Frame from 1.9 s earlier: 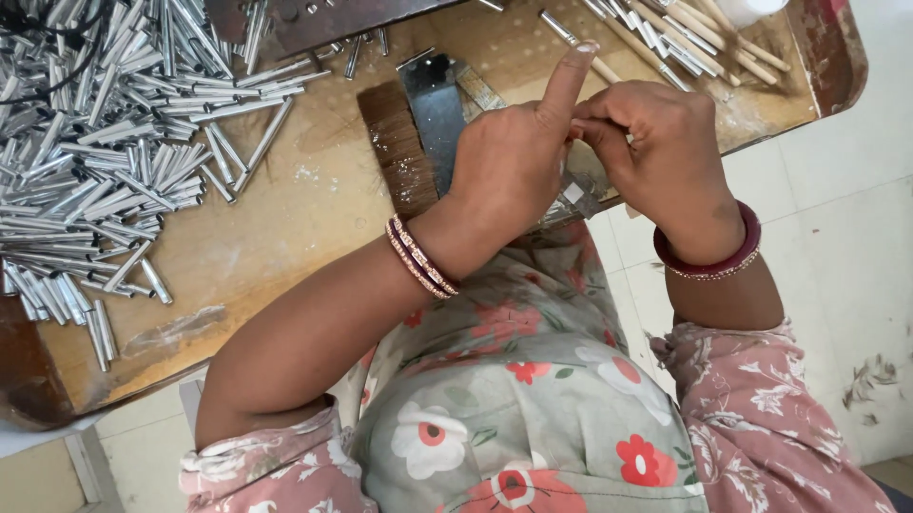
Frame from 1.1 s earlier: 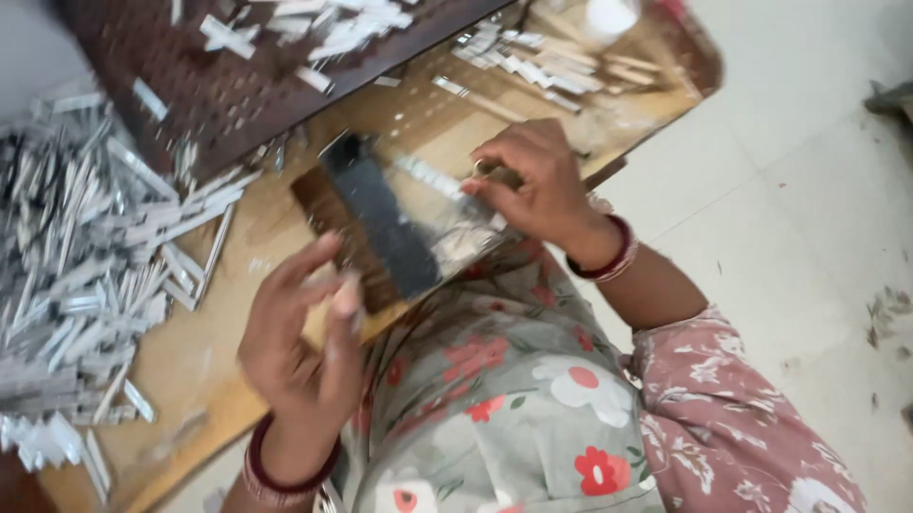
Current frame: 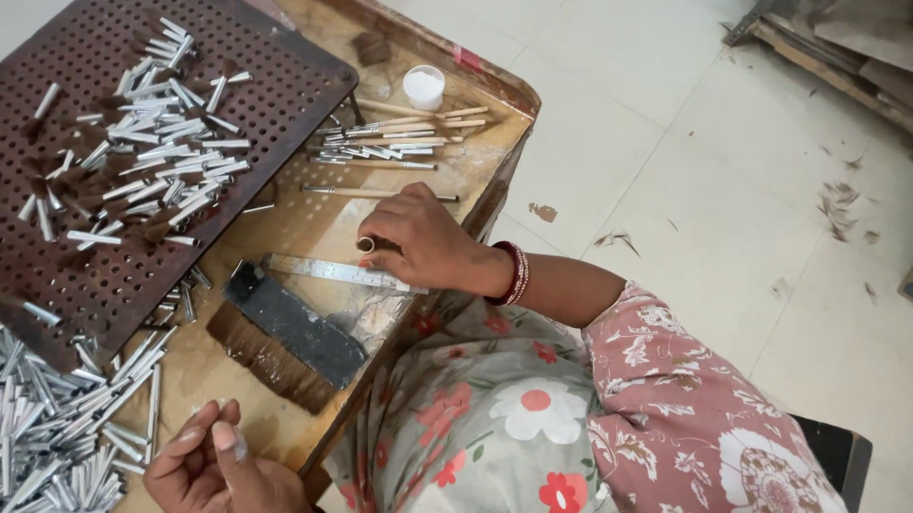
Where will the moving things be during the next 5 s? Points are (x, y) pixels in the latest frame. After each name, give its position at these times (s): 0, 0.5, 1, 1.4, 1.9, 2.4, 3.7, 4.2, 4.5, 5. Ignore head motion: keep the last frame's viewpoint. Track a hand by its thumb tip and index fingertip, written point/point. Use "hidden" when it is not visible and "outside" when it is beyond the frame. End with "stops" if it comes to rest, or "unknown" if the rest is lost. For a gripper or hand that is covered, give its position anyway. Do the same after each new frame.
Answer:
silver metal ferrule: (106, 452) (106, 452) (106, 452) (106, 452) (106, 452) (106, 452) (322, 381) (330, 391) (325, 399) (316, 410)
tuft of brown bristles: hidden hidden (359, 247) (366, 280) (360, 339) (371, 347) (369, 341) hidden hidden hidden
left hand: (221, 430)/(203, 445) (209, 438)/(174, 455) (252, 438)/(205, 450) (303, 375)/(276, 350) (335, 356)/(349, 353) (306, 373)/(300, 356) (335, 386)/(314, 374) (336, 403)/(318, 386) (332, 403)/(316, 390) (337, 395)/(314, 397)
right hand: (363, 272)/(370, 244) (354, 273)/(365, 244) (353, 257)/(370, 243) (371, 267)/(377, 259) (362, 347)/(360, 308) (364, 332)/(378, 302) (371, 331)/(379, 321) (363, 361)/(365, 341) (365, 393)/(348, 359) (401, 431)/(330, 363)

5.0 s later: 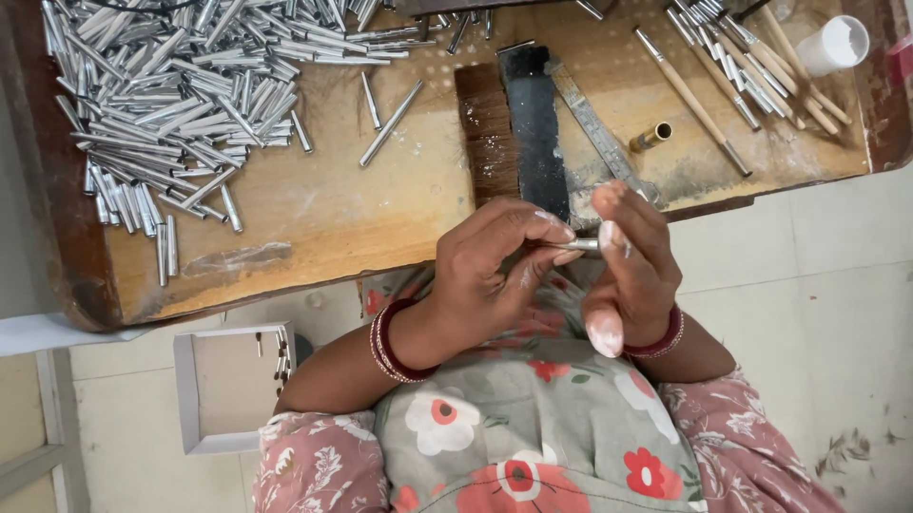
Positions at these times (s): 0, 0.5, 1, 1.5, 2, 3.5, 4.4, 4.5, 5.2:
wooden stick with metal tips: (692, 100) (692, 100) (692, 100) (692, 100) (692, 100) (662, 174) (676, 116) (717, 82) (717, 82)
silver metal ferrule: (578, 245) (612, 245) (679, 215) (655, 236) (651, 241) (470, 196) (504, 208) (535, 222) (576, 272)
left hand: (556, 246)/(556, 230) (509, 239)/(542, 219) (366, 360)/(374, 360) (356, 353)/(364, 359) (402, 342)/(406, 346) (473, 197)/(470, 190) (524, 226)/(507, 214) (552, 241)/(536, 226) (547, 253)/(549, 249)
right hand: (616, 331)/(632, 221) (625, 238)/(630, 222) (701, 214)/(701, 201) (674, 237)/(674, 223) (669, 242)/(670, 229) (671, 185)/(687, 177) (675, 154)/(688, 140) (620, 211)/(639, 180) (574, 286)/(585, 263)

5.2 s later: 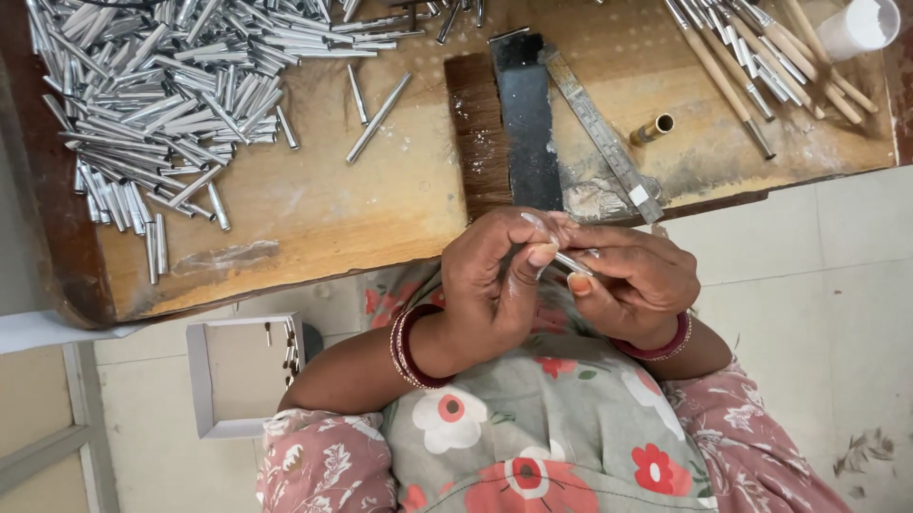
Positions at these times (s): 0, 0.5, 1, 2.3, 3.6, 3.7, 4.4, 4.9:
silver metal ferrule: (573, 265) (580, 268) (601, 262) hidden hidden hidden hidden hidden
tuft of brown bristles: hidden hidden hidden hidden (541, 192) (538, 219) (546, 218) (607, 231)
left hand: (544, 246)/(547, 241) (548, 247)/(549, 237) (597, 276)/(589, 269) (445, 219)/(424, 167) (487, 210)/(483, 197) (493, 219)/(480, 191) (530, 233)/(529, 241) (599, 238)/(588, 249)
right hand: (572, 279)/(583, 256) (574, 277)/(585, 261) (600, 296)/(619, 276) (680, 67)/(705, 63) (551, 194)/(564, 190) (564, 208)/(583, 205) (620, 212)/(634, 206) (631, 231)/(638, 219)

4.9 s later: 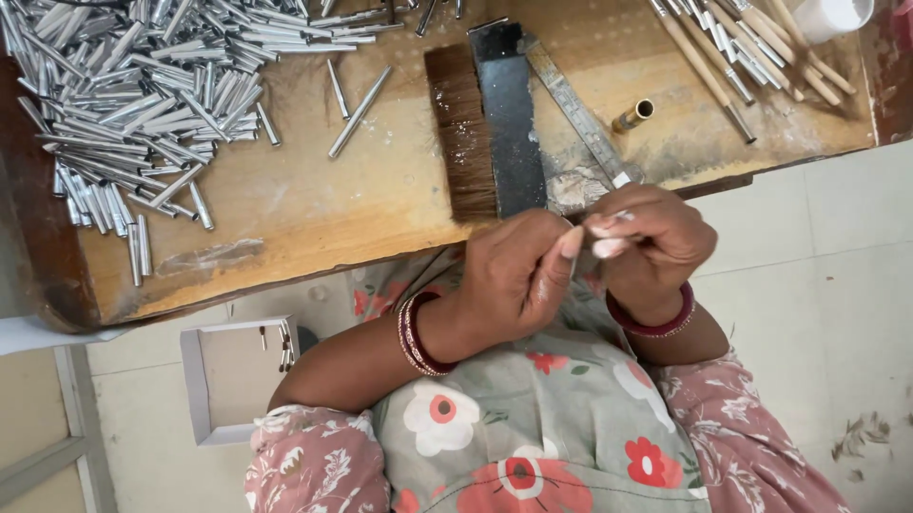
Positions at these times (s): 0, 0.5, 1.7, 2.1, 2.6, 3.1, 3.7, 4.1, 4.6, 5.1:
small brass tube: (633, 115) hidden (648, 126) (653, 124) (645, 126) (642, 119) stops
tuft of brown bristles: (583, 228) hidden hidden hidden hidden (650, 126) (635, 193) (625, 216) hidden hidden
left hand: (574, 237)/(565, 247) (612, 143)/(657, 37) (414, 183)/(392, 174) (412, 175)/(392, 171) (405, 170)/(383, 164) (430, 197)/(408, 190) (620, 210)/(611, 174) (608, 215)/(601, 217) (456, 130)/(447, 108) (367, 74)/(367, 50)
right hand: (609, 227)/(615, 214) (657, 108)/(659, 122) (623, 132)/(646, 113) (626, 137)/(658, 124) (612, 140)/(641, 133) (642, 118)/(656, 122) (679, 191)/(662, 192) (602, 229)/(620, 190) (655, 204)/(669, 189) (685, 197)/(694, 175)

